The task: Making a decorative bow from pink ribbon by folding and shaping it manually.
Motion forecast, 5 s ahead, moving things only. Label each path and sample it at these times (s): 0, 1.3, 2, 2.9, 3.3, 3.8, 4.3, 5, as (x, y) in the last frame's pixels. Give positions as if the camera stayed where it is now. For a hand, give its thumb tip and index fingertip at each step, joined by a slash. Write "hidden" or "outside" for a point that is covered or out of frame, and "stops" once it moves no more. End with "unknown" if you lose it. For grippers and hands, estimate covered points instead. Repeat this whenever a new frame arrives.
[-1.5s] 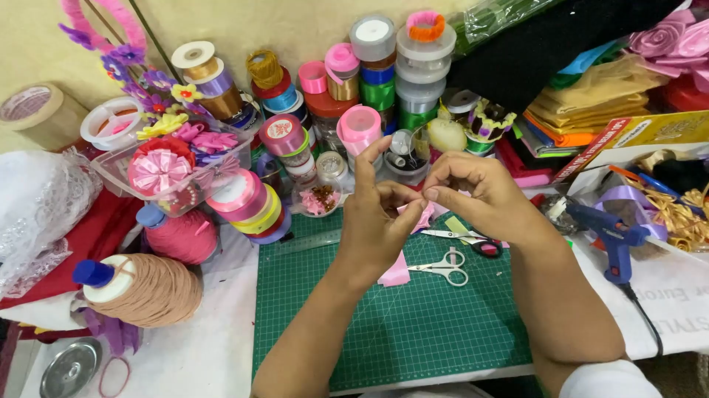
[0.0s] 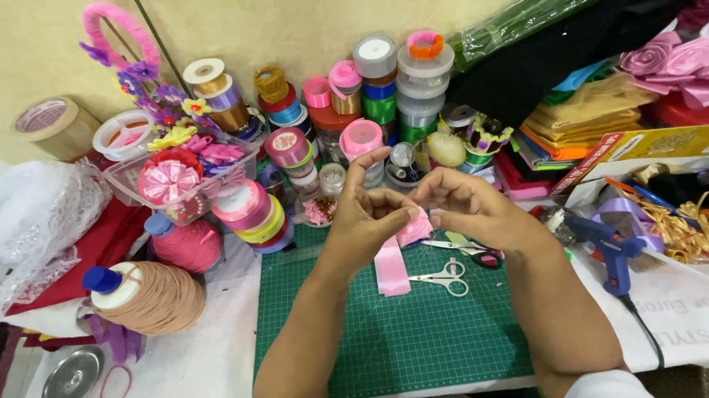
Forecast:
folded pink ribbon piece: (414, 226) (417, 231) (435, 257) (432, 269) (420, 243) (409, 233) stops
sewing needle with thread: hidden (426, 204) (471, 153) (494, 144) (472, 185) hidden hidden hidden
left hand: (415, 214)/(388, 150) (419, 222)/(397, 154) (435, 249)/(442, 184) (432, 262)/(449, 204) (417, 245)/(426, 183) (408, 231)/(404, 165) (409, 229)/(399, 161) (409, 229)/(381, 137)
right hand: (427, 220)/(414, 201) (429, 203)/(429, 200) (473, 146)/(470, 145) (499, 137)/(502, 136) (468, 174)/(466, 172) (415, 238)/(414, 217) (414, 224)/(412, 218) (415, 230)/(413, 217)

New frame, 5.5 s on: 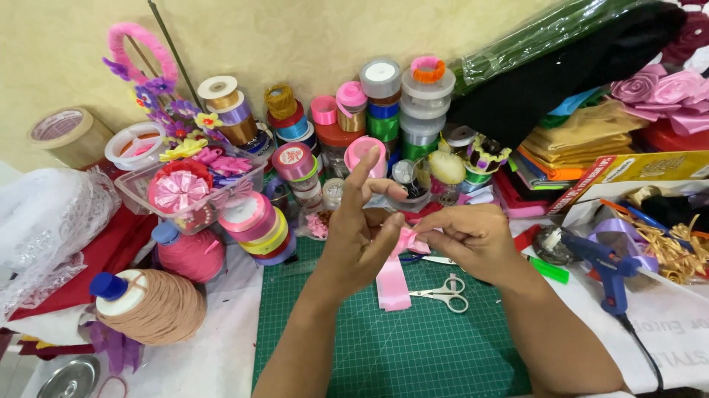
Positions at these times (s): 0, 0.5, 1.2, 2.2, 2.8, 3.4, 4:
folded pink ribbon piece: (409, 240) (402, 223) (421, 239) (415, 236) (407, 237) (410, 229) (414, 244)
left hand: (393, 218)/(372, 152) (424, 229)/(421, 208) (433, 247)/(434, 232) (435, 239)/(430, 229) (424, 249)/(426, 237) (430, 229)/(429, 222) (427, 244)/(436, 244)
right hand: (416, 233)/(414, 230) (423, 218)/(419, 219) (439, 233)/(459, 244) (448, 207)/(473, 232) (432, 207)/(453, 228) (446, 201)/(465, 223) (441, 201)/(438, 206)

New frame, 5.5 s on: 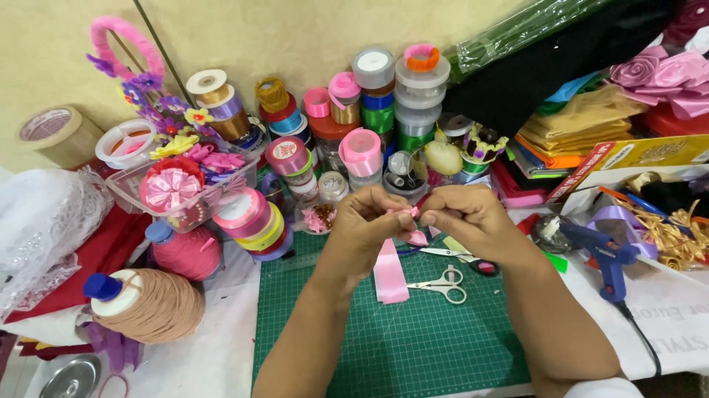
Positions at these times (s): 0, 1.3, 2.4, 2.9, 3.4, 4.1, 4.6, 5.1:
folded pink ribbon piece: (408, 213) (400, 201) (400, 210) (396, 205) (390, 205) (411, 220) (422, 230) (399, 204)
sewing needle with thread: hidden hidden hidden (414, 203) (410, 205) (427, 210) (477, 167) (458, 177)
left hand: (413, 218)/(401, 212) (402, 201)/(392, 176) (415, 207)/(385, 171) (413, 203)/(373, 163) (404, 201)/(359, 164) (425, 221)/(393, 170) (436, 236)/(419, 176) (406, 207)/(376, 159)
right hand: (419, 213)/(422, 228) (423, 208)/(414, 198) (419, 211)/(418, 208) (413, 205)/(410, 204) (416, 207)/(412, 215) (426, 207)/(425, 210) (482, 163)/(479, 166) (465, 169)/(463, 172)

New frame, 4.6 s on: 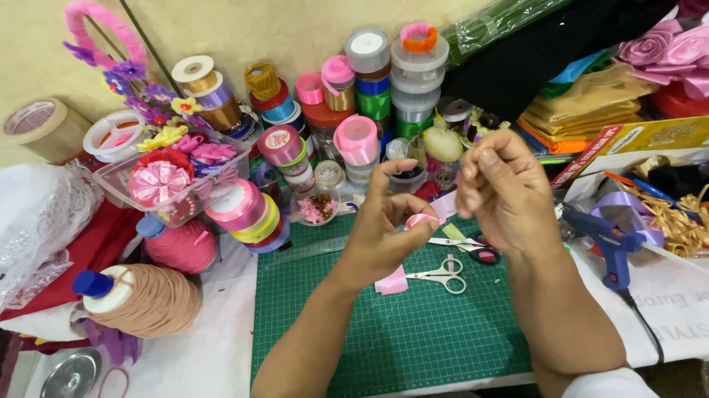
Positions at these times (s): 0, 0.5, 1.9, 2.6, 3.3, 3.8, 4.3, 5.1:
folded pink ribbon piece: (420, 221) (395, 194) (394, 185) (396, 190) (391, 194) (405, 207) (416, 208) (397, 184)
sewing needle with thread: (476, 154) (456, 165) (409, 186) (412, 187) (411, 193) (421, 192) (503, 171) (414, 183)
left hand: (434, 227)/(416, 164) (402, 198)/(371, 147) (400, 187)/(368, 147) (411, 188)/(364, 145) (406, 190)/(347, 144) (423, 201)/(385, 153) (427, 204)/(418, 161) (404, 186)/(369, 139)
right hand: (482, 150)/(479, 153) (464, 156)/(461, 160) (413, 191)/(407, 185) (418, 190)/(412, 187) (408, 194)/(406, 201) (424, 189)/(424, 183) (516, 163)/(517, 164) (421, 189)/(419, 182)

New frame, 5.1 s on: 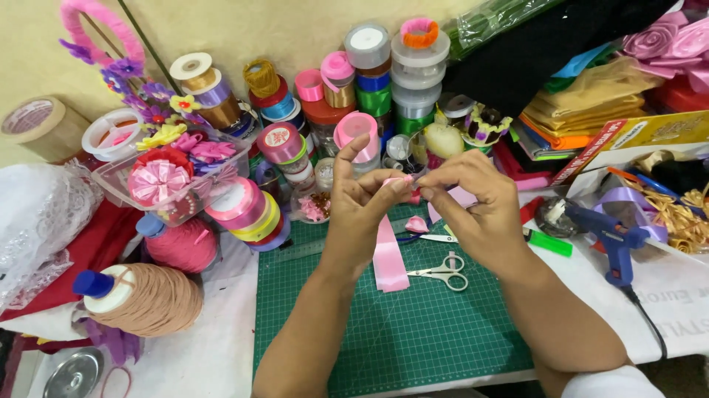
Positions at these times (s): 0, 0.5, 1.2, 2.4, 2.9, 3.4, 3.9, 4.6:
folded pink ribbon piece: (398, 181) (395, 183) (399, 186) (403, 196) (384, 184) (403, 191) (391, 196) (388, 190)
small white scissors: (441, 272) (441, 272) (441, 272) (441, 272) (441, 272) (441, 272) (441, 272) (471, 276)
sewing needle with thread: (415, 180) (411, 178) (413, 184) (520, 197) (501, 145) (439, 161) hidden hidden
left hand: (405, 183)/(369, 137) (400, 182)/(369, 140) (402, 186)/(375, 143) (419, 189)/(383, 147) (397, 177)/(360, 142) (412, 190)/(390, 152) (399, 199)/(389, 150) (400, 189)/(386, 155)
right hand: (422, 187)/(420, 179) (418, 187)/(413, 179) (420, 185)/(414, 183) (528, 190)/(524, 194) (508, 142)/(515, 142) (448, 166)/(439, 161) (472, 255)/(468, 255) (481, 296)/(495, 293)

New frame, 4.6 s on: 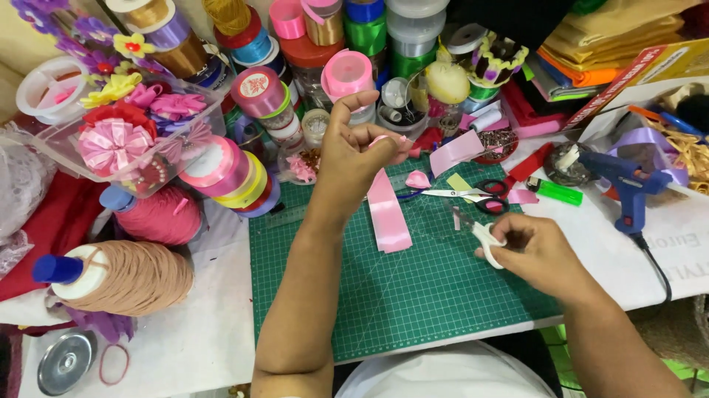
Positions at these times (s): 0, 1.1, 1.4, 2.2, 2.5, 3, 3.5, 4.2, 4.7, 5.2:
folded pink ribbon piece: (385, 142) (415, 159) (417, 161) (412, 165) (412, 169) (441, 178) (434, 158) (438, 152) (438, 156) (433, 154)
small white scissors: (477, 233) (459, 220) (461, 221) (465, 230) (471, 231) (483, 229) stops
left hand: (399, 141)/(381, 100) (425, 162)/(419, 113) (427, 166)/(423, 117) (422, 170)/(419, 121) (425, 173)/(423, 113) (444, 174)/(469, 132) (440, 168)/(417, 103) (443, 165)/(416, 113) (436, 166)/(443, 150) (432, 161)/(431, 142)
right hand: (483, 250)/(499, 246) (449, 250)/(457, 251) (460, 251)/(455, 253) (463, 255)/(480, 258) (492, 246)/(490, 231) (448, 181)/(451, 167) (439, 173)/(449, 162) (450, 156)/(451, 149) (450, 155)/(444, 151) (446, 155)/(441, 154)

